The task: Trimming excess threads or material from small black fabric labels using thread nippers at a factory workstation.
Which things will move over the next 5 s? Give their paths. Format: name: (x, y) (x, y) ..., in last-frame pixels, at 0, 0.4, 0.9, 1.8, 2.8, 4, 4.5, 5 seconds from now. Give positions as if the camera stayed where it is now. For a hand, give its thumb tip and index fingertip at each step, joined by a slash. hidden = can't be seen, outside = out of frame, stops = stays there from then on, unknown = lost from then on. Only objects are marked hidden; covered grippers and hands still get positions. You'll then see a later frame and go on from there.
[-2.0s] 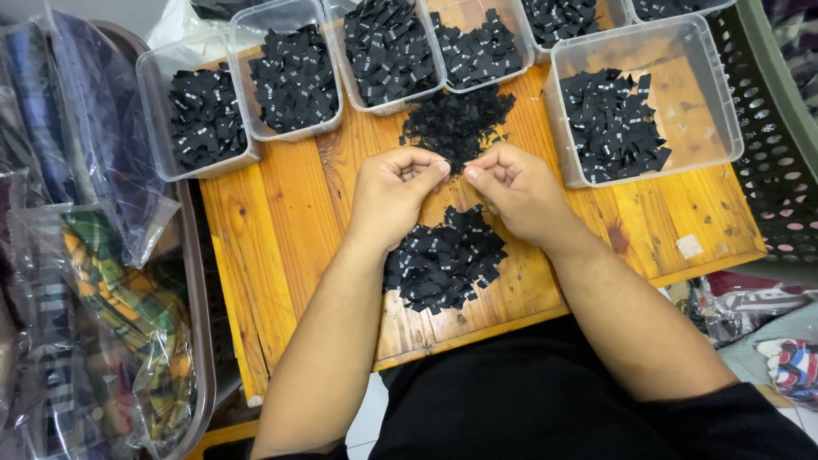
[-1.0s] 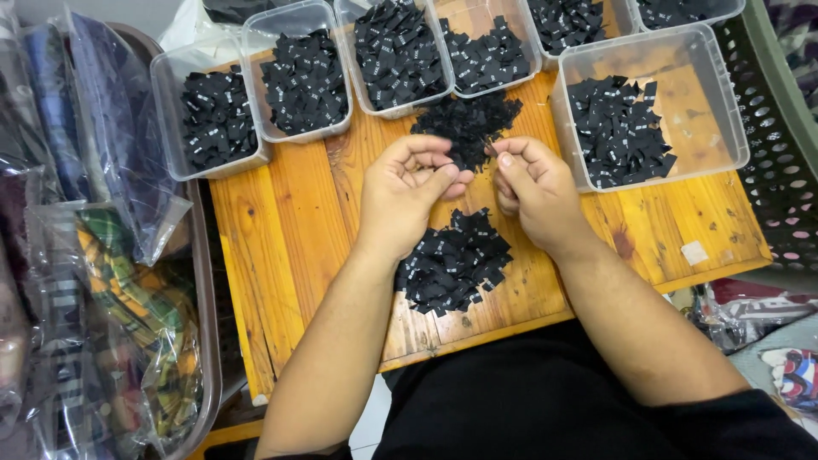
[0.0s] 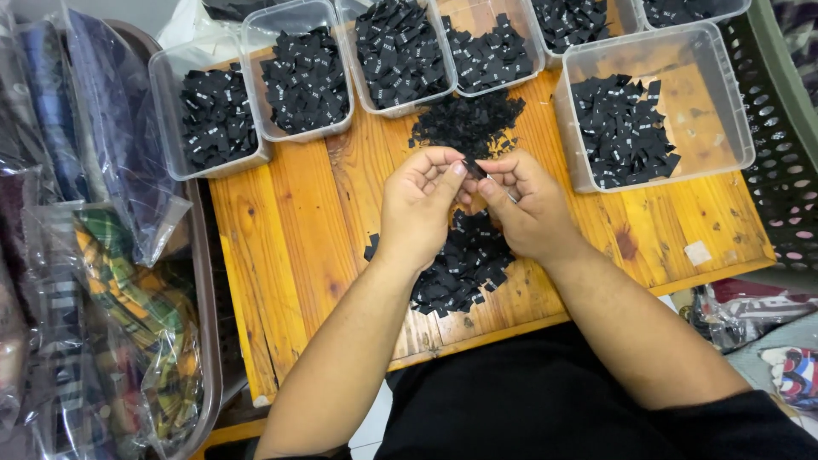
black and silver thread nippers: (481, 174) (481, 174) (478, 172) (482, 159) (685, 135) (493, 205) (516, 172) (496, 150)
small black fabric label: hidden hidden hidden hidden hidden (461, 214) (477, 174) (453, 160)
left hand: (460, 167)/(466, 159) (463, 168)/(469, 163) (458, 167)/(465, 162) (461, 165)/(463, 158) (401, 221)/(422, 213) (453, 221)/(452, 217) (477, 185)/(474, 168) (450, 166)/(444, 153)
right hand: (484, 180)/(478, 162) (482, 180)/(477, 164) (478, 176)/(473, 161) (490, 164)/(483, 156) (674, 140)/(677, 127) (466, 209)/(469, 205) (481, 176)/(484, 166) (501, 159)/(498, 150)

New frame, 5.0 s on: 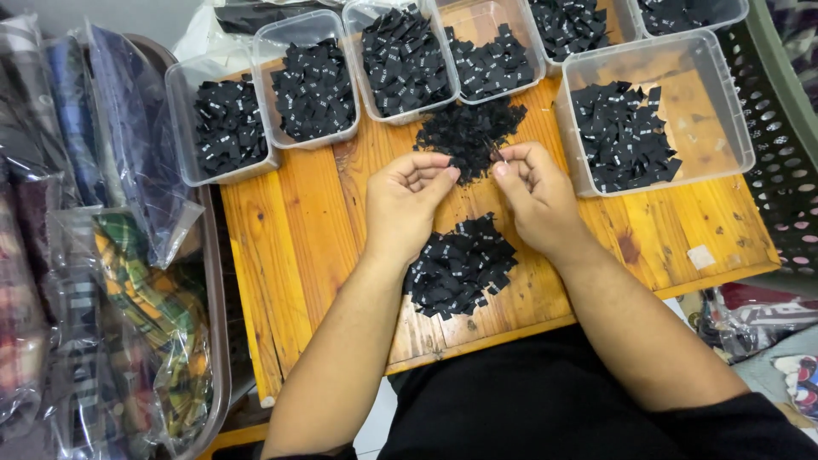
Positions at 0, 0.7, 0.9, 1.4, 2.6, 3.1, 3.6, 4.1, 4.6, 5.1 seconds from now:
black and silver thread nippers: (498, 155) (488, 181) (490, 184) (489, 184) (491, 171) (498, 161) (484, 173) (482, 181) (481, 178) (485, 170)
small black fabric label: (456, 165) (469, 171) (471, 173) (471, 176) (477, 171) (450, 168) (464, 167) (470, 175) (471, 173) (474, 169)
left hand: (453, 170)/(448, 158) (461, 175)/(465, 168) (465, 179)/(469, 172) (470, 180)/(474, 174) (471, 174)/(470, 169) (456, 170)/(458, 157) (463, 171)/(454, 164) (470, 178)/(460, 173) (467, 175)/(459, 171) (468, 174)/(462, 165)
right hand: (503, 164)/(500, 155) (493, 188)/(492, 170) (491, 188)/(490, 167) (489, 189)/(489, 172) (493, 175)/(494, 171) (502, 167)/(501, 153) (495, 181)/(490, 162) (491, 189)/(489, 173) (491, 185)/(487, 174) (492, 175)/(489, 161)

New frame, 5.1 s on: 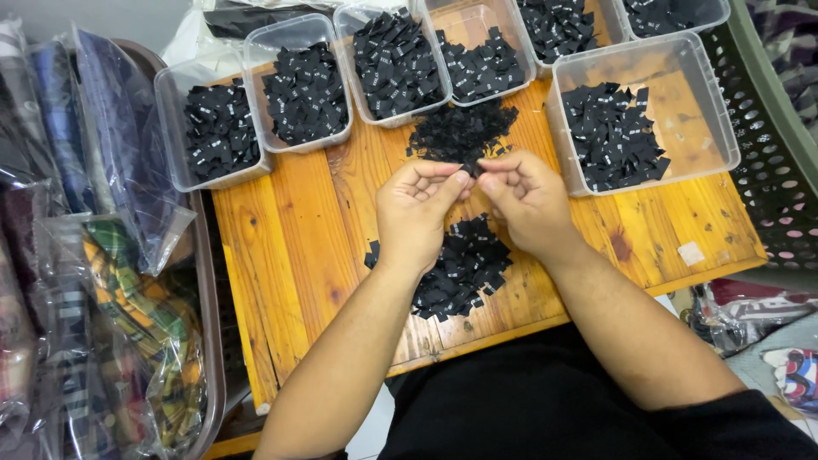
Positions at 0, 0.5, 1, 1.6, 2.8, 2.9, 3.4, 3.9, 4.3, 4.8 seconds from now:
black and silver thread nippers: (478, 171) (518, 180) (654, 147) (512, 226) (495, 222) (495, 227) (507, 203) (487, 182) (489, 191) (489, 194)
small black fabric label: hidden hidden hidden hidden (455, 220) (460, 220) (465, 202) (463, 178) (464, 179) (468, 185)
left hand: (462, 175)/(455, 166) (475, 185)/(477, 167) (402, 231)/(416, 232) (415, 244)/(419, 242) (448, 199)/(458, 209) (457, 211)/(462, 208) (461, 207)/(460, 185) (456, 186)/(457, 170) (459, 183)/(460, 173) (463, 185)/(466, 175)
right hand: (485, 176)/(482, 162) (489, 177)/(491, 170) (648, 150)/(645, 137) (490, 214)/(484, 187) (465, 217)/(467, 217) (464, 218)/(467, 216) (466, 200)/(468, 189) (495, 190)/(480, 180) (488, 193)/(480, 174) (484, 193)/(482, 176)

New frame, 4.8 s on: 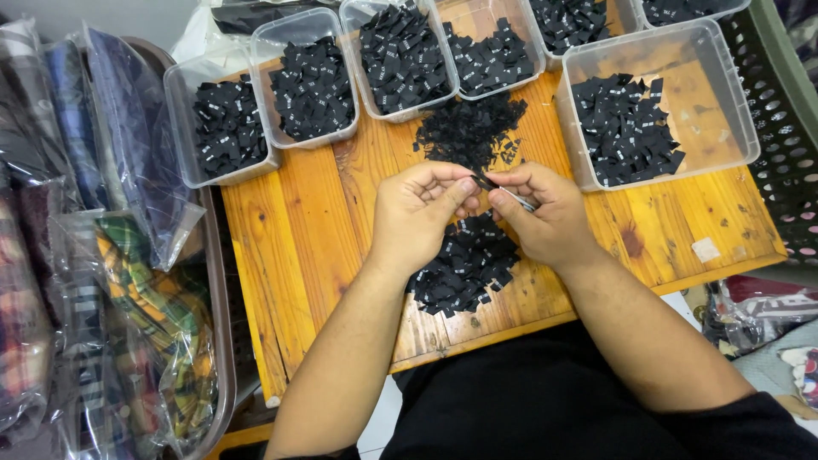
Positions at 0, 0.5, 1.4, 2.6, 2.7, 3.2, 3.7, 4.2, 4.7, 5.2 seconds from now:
black and silver thread nippers: (497, 189) (497, 189) (498, 176) (500, 169) (498, 172) (490, 181) (490, 183) (491, 184) (492, 184) (527, 182)
small black fabric label: (476, 180) (476, 180) (476, 174) (466, 171) (465, 171) (473, 172) (473, 173) (474, 174) (475, 174) (493, 185)
left hand: (471, 180)/(473, 170) (473, 183)/(475, 175) (471, 181)/(475, 167) (463, 176)/(464, 159) (458, 175)/(464, 155) (470, 180)/(474, 171) (471, 178)/(477, 174) (471, 177)/(477, 173) (473, 176)/(477, 170) (486, 187)/(493, 173)
right hand: (492, 188)/(490, 171) (492, 190)/(489, 174) (502, 178)/(499, 168) (509, 172)/(500, 158) (508, 176)/(497, 161) (496, 187)/(489, 171) (497, 187)/(492, 173) (497, 188)/(494, 175) (495, 186)/(492, 178) (499, 180)/(500, 173)

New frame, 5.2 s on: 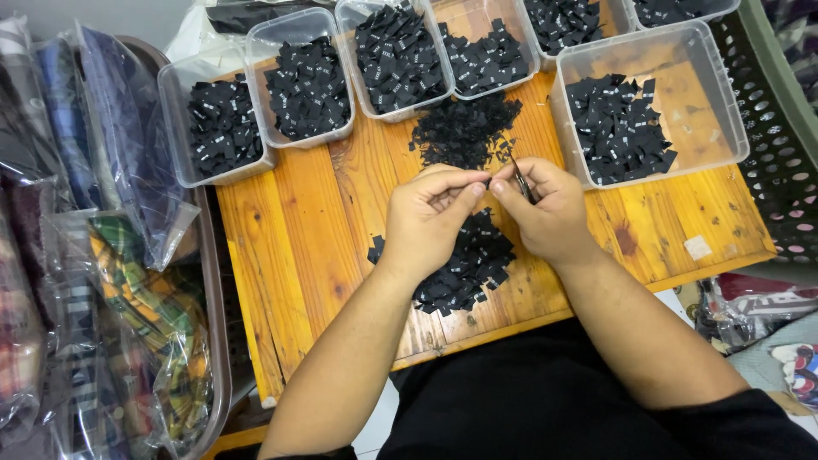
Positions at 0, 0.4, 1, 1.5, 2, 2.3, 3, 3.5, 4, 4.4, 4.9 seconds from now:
black and silver thread nippers: (521, 180) (661, 153) (580, 195) (529, 192) (530, 185) (531, 181) (489, 187) (487, 188) (486, 189) (483, 188) (505, 159)
left hand: (481, 184)/(487, 171) (447, 203)/(460, 194) (463, 222)/(465, 215) (466, 233)/(471, 222) (462, 224)/(469, 218) (463, 218)/(466, 210) (460, 177)/(462, 169) (464, 180)/(466, 175) (461, 181)/(465, 174) (461, 181)/(462, 177) (459, 175)/(465, 165)
right hand: (494, 178)/(494, 171) (631, 130)/(642, 140) (545, 189)/(546, 173) (502, 188)/(502, 178) (507, 181)/(498, 162) (513, 177)/(504, 155) (496, 195)/(492, 182) (488, 193)/(483, 184) (485, 191)/(480, 180) (482, 190)/(480, 183) (516, 164)/(501, 155)

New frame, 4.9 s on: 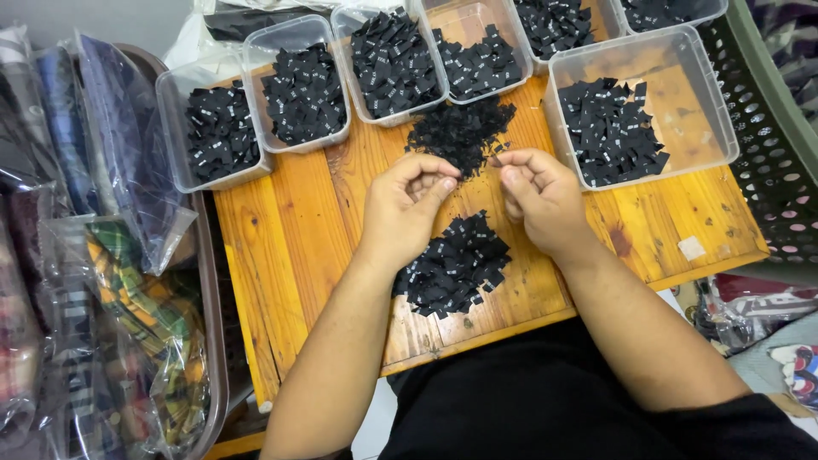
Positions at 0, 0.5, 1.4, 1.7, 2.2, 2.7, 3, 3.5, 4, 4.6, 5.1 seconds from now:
black and silver thread nippers: (498, 162) (526, 168) (531, 164) (522, 168) (488, 184) (487, 185) (486, 185) (495, 169) (547, 188) (590, 177) (511, 184)
small black fabric label: (459, 178) (487, 185) (486, 183) (478, 177) (466, 173) (470, 177) (471, 178) (472, 175) hidden hidden hidden
left hand: (452, 178)/(459, 169) (487, 201)/(489, 196) (466, 180)/(482, 168) (477, 185)/(476, 173) (463, 175)/(465, 168) (468, 179)/(473, 177) (471, 183)/(474, 180) (468, 182)/(475, 173) (462, 189)/(477, 175) (473, 221)/(476, 217) (452, 199)/(463, 181)
right hand: (509, 167)/(494, 158) (500, 184)/(495, 187) (497, 174)/(495, 175) (490, 177)/(488, 170) (492, 187)/(488, 175) (488, 186)/(483, 177) (487, 186)/(484, 179) (504, 172)/(497, 165) (502, 179)/(519, 171) (572, 163)/(580, 135) (496, 185)/(493, 155)

